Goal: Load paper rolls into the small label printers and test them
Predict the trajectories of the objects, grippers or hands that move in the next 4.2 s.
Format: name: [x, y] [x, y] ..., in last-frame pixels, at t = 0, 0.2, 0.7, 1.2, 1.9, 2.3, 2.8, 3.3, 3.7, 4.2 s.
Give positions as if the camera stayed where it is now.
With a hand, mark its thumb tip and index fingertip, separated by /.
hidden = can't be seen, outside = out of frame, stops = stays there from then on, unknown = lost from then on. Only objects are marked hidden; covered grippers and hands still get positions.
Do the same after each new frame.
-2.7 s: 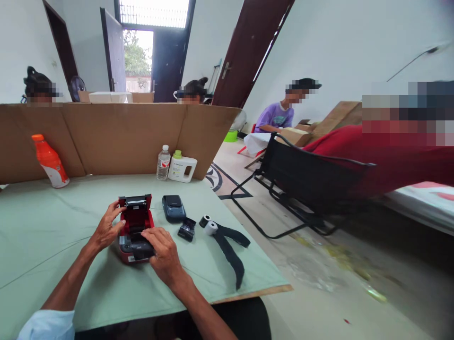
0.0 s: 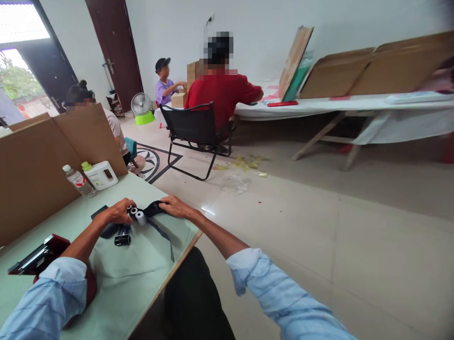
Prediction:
black paper roll with trailing strip: [136, 211] [139, 213] [153, 216] [154, 217] [143, 221] stops
white paper roll with black strip: [141, 218] [141, 218] [144, 217] [142, 219] [139, 222] [126, 234] [107, 271] [83, 296] [75, 308] [67, 332]
left hand: [129, 222]/[136, 210] [136, 221]/[139, 213] [146, 222]/[145, 213] [145, 220]/[146, 221] [138, 227]/[145, 221] [125, 240]/[131, 230] [107, 282]/[109, 251] [82, 306]/[85, 293] [71, 325]/[69, 321] outside
right hand: [161, 206]/[166, 210] [164, 213]/[169, 219] [172, 224]/[164, 223] [169, 228]/[161, 216] [170, 230]/[163, 214] [151, 251]/[151, 221] [116, 283]/[98, 279] [90, 306]/[72, 305] [83, 319]/[58, 320] [78, 337]/outside

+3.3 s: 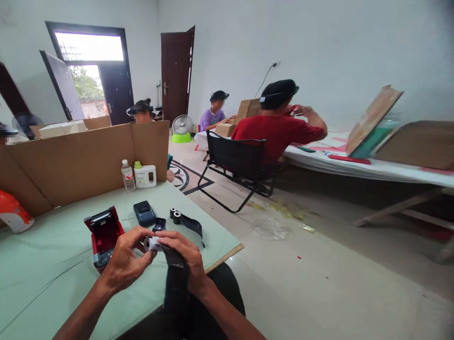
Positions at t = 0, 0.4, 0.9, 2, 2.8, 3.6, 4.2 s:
red and black label printer: [107, 240] [107, 240] [107, 240] [107, 240] [107, 240] [109, 252] [112, 251]
white paper roll with black strip: [152, 244] [146, 249] [138, 263] [116, 249] [116, 253] [115, 261] [118, 271]
left hand: [153, 249]/[157, 241] [144, 258]/[147, 253] [139, 269]/[140, 262] [103, 259]/[106, 248] [104, 251]/[109, 244] [93, 237]/[96, 226] [104, 278]/[105, 251]
right hand: [164, 249]/[156, 241] [154, 257]/[147, 245] [146, 269]/[137, 258] [116, 246]/[107, 247] [115, 248]/[105, 250] [119, 266]/[107, 265] [122, 270]/[109, 267]

